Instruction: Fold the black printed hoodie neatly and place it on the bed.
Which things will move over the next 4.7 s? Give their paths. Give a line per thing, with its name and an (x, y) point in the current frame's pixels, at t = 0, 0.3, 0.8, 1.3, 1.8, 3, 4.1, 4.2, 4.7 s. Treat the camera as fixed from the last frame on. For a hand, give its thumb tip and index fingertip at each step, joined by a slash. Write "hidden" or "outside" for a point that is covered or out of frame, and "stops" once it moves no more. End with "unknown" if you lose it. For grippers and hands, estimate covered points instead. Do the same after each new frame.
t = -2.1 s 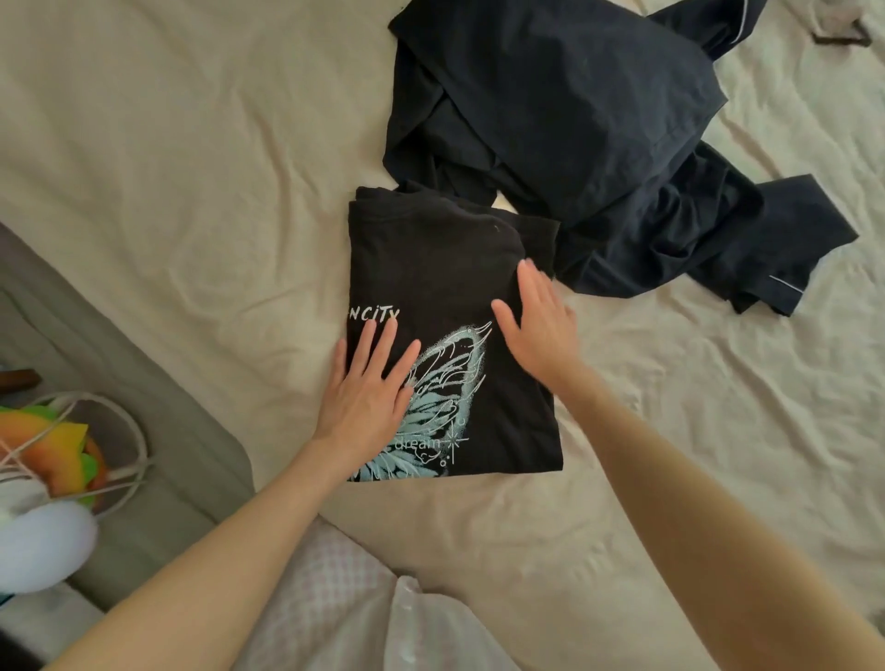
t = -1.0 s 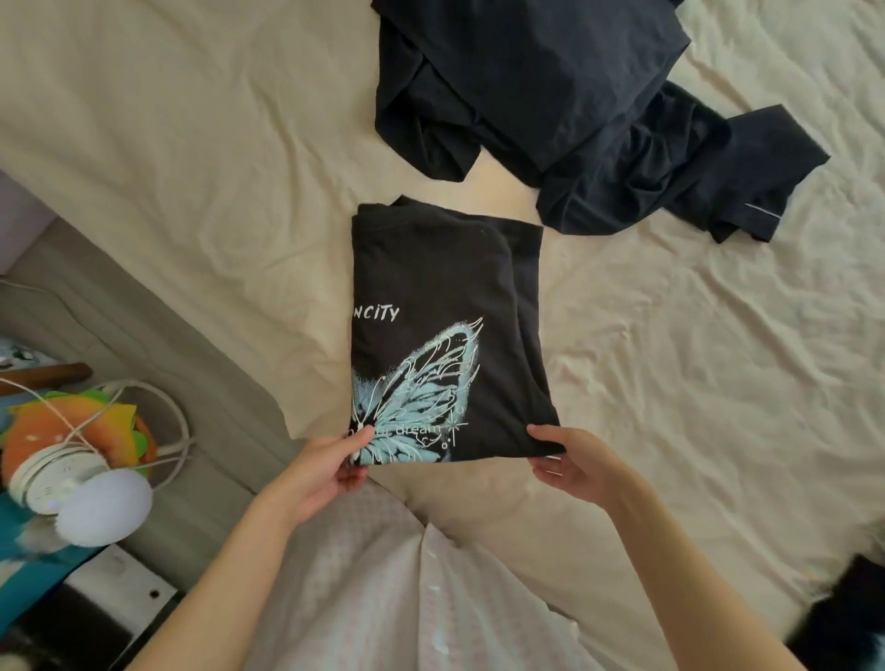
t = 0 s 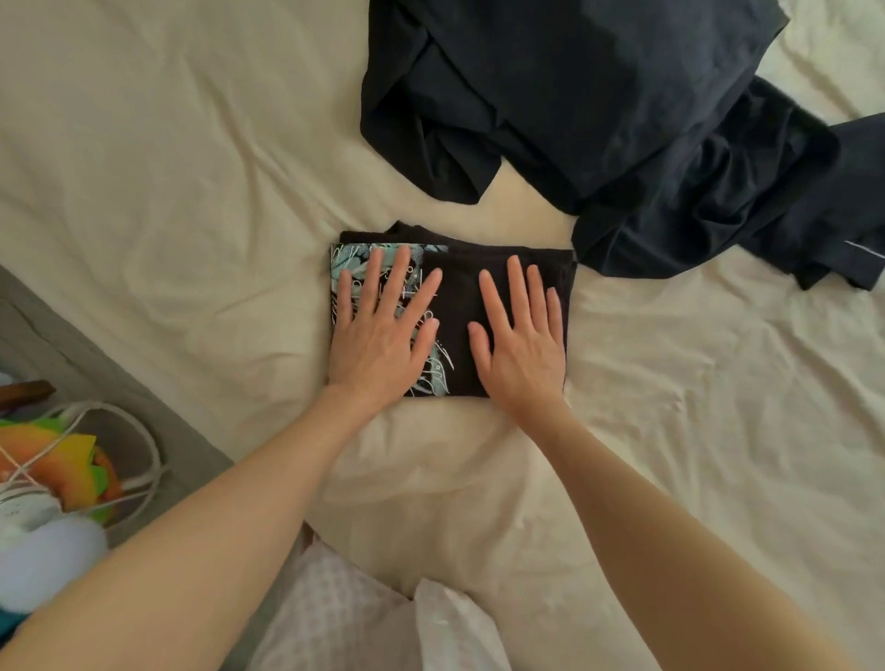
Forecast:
black hoodie with butterfly print: (452, 318) (452, 318) (447, 319) (470, 449) outside outside outside stops
left hand: (427, 319)/(428, 267) (410, 307)/(412, 254) (355, 291)/(353, 288) (348, 392)/(349, 383) outside outside outside outside outside
right hand: (475, 323)/(488, 274) (507, 308)/(520, 267) (548, 306)/(549, 309) (600, 453)/(584, 436) outside outside outside outside outside

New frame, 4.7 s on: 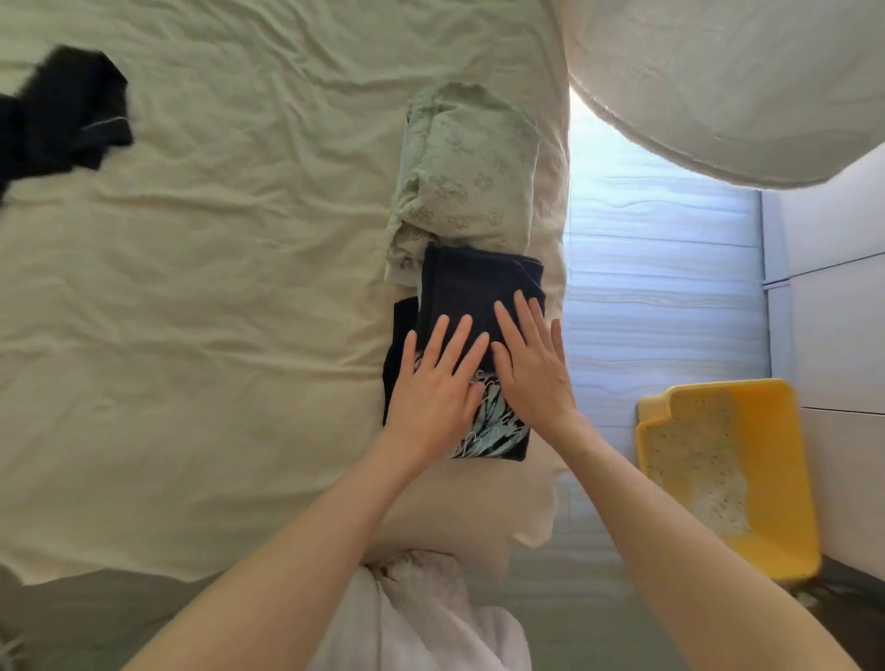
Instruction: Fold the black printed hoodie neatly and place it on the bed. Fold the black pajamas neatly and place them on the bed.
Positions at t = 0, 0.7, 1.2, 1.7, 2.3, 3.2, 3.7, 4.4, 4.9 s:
black pajama shirt with white piping: (58, 118) (58, 118) (58, 118) (58, 118) (58, 118) (85, 268) (113, 280) (150, 318) (141, 327)
left hand: (479, 376)/(481, 326) (156, 464)/(119, 396) outside outside outside outside outside outside outside
right hand: (499, 342)/(501, 298) (242, 412)/(241, 332) outside outside outside outside outside outside outside

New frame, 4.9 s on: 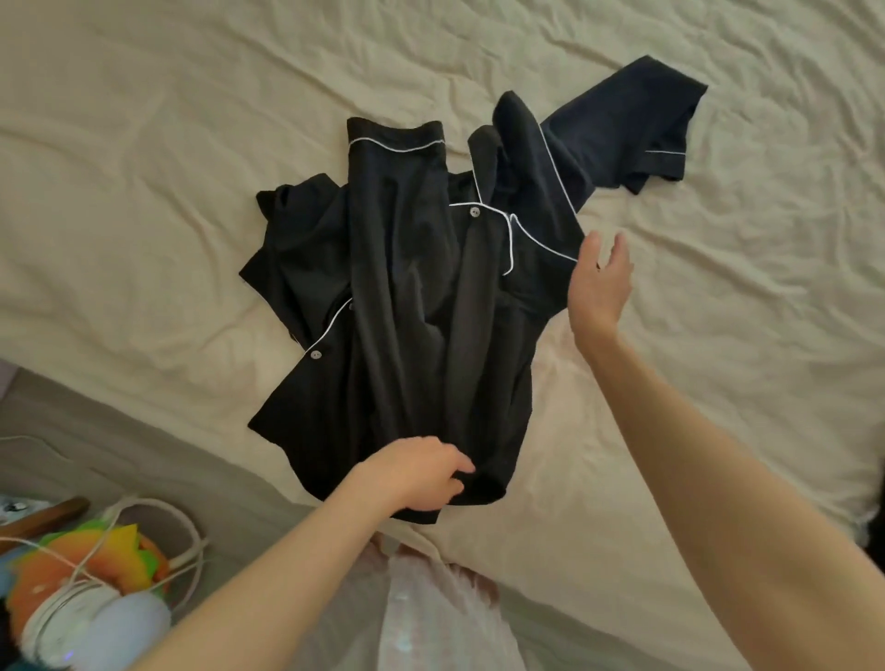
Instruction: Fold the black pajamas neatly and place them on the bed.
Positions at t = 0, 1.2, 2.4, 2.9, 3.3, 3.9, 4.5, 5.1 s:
black pajama shirt with white piping: (429, 297) (425, 316) (441, 337) (356, 254) outside outside outside hidden
left hand: (460, 477)/(478, 458) (473, 335)/(482, 336) (405, 231)/(411, 180) outside unknown
right hand: (598, 232)/(620, 232) (551, 319)/(538, 364) (743, 124)/(669, 158) unknown

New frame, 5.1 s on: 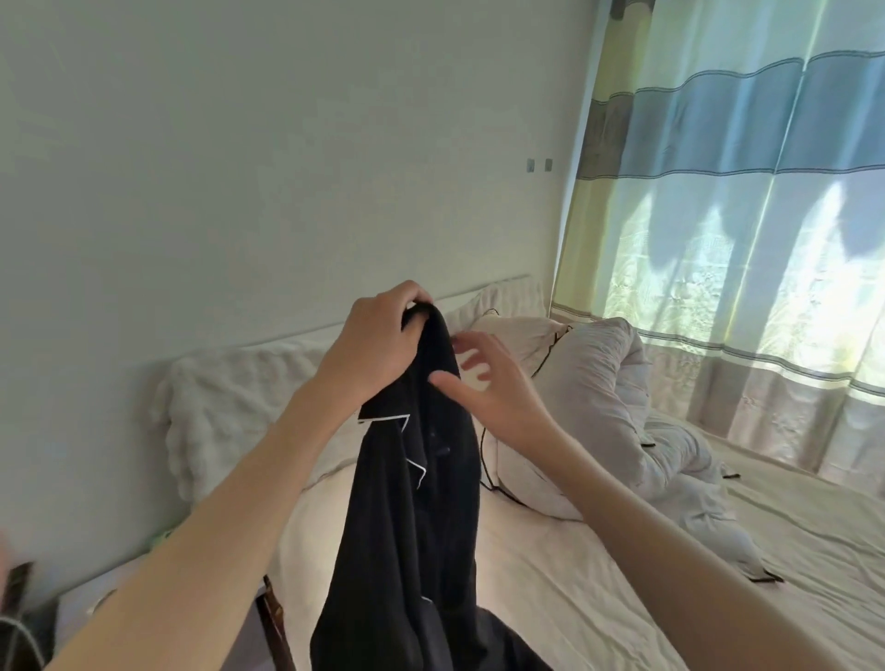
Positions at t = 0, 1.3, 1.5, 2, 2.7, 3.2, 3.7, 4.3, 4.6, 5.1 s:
black pajama shirt with white piping: (408, 526) outside outside hidden outside outside outside outside outside outside
left hand: (416, 302)/(428, 300) (388, 517)/(401, 532) (403, 589)/(439, 592) outside outside/(528, 638) (479, 566)/(456, 558) (480, 587)/(465, 584) (432, 670)/outside (395, 646)/(394, 669) (408, 649)/(405, 641)
right hand: (429, 373)/(438, 344) (667, 539)/(652, 542) outside/(742, 627) outside outside (606, 567)/(619, 573) (579, 593)/(589, 587) outside/(556, 644) outside/(556, 646) (475, 606)/(489, 596)

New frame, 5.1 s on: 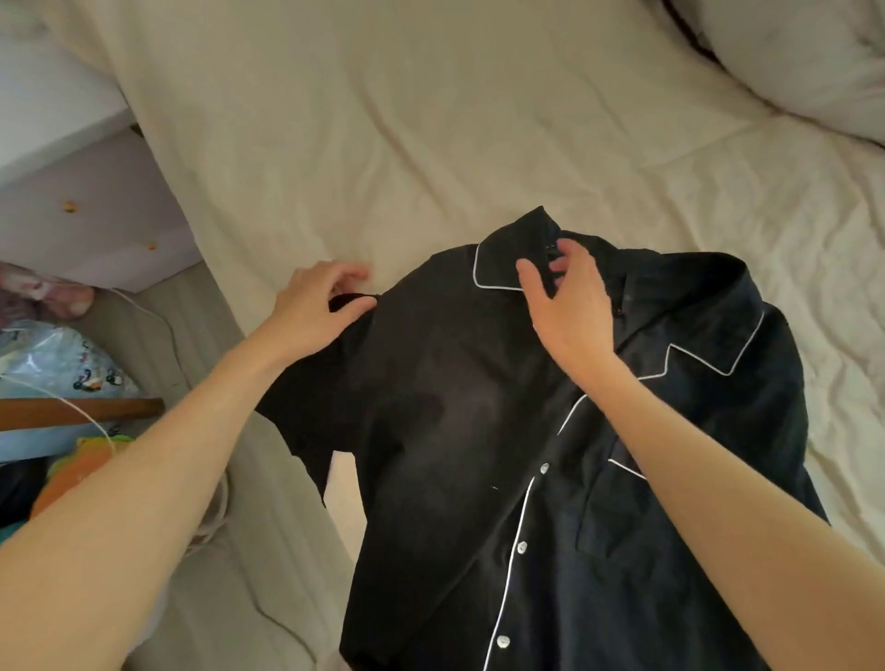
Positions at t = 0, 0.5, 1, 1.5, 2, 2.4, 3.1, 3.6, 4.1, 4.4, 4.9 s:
black pajama shirt with white piping: (553, 477) (540, 471) (550, 483) (548, 529) (544, 580) (567, 652) outside outside outside outside (577, 662)
left hand: (369, 296)/(368, 276) (328, 267)/(319, 257) (469, 574)/(475, 511) outside outside outside outside outside outside outside outside
right hand: (521, 261)/(556, 243) (544, 219)/(536, 209) (588, 545)/(599, 498) outside outside outside outside outside outside outside outside

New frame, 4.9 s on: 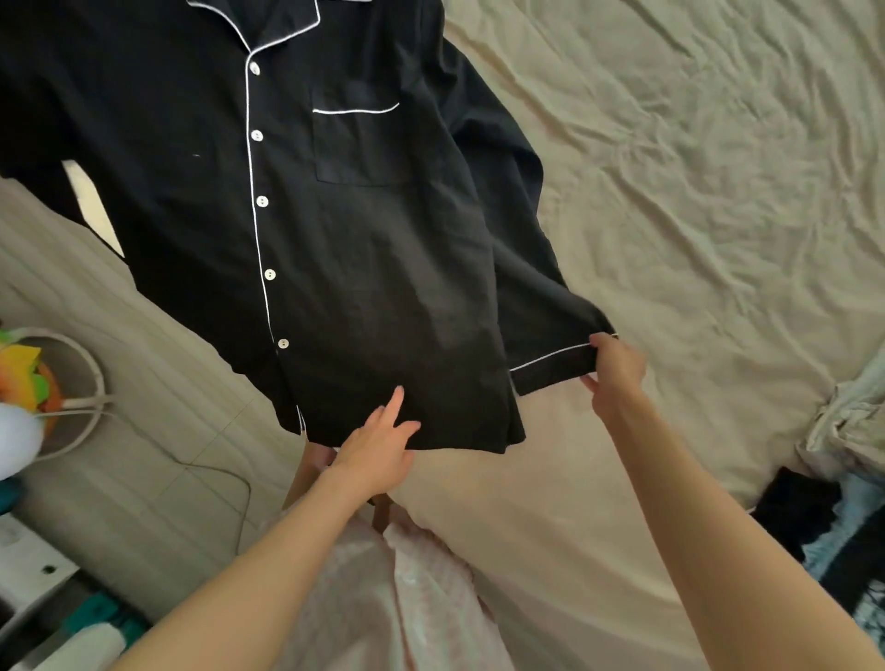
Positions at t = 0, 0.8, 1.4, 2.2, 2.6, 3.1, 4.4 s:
black pajama shirt with white piping: (304, 228) (300, 197) (303, 193) (263, 183) (271, 158) (259, 149) (290, 141)
left hand: (412, 444)/(420, 412) (476, 319)/(454, 278) (461, 311)/(473, 286) (197, 192)/(209, 175) (309, 138)/(311, 142) (267, 57)/(267, 32) outside/(368, 3)
right hand: (589, 339)/(591, 340) (550, 312)/(551, 305) (528, 274)/(511, 274) (405, 221)/(404, 227) (443, 148)/(450, 161) (443, 151)/(436, 188) (482, 110)/(464, 137)

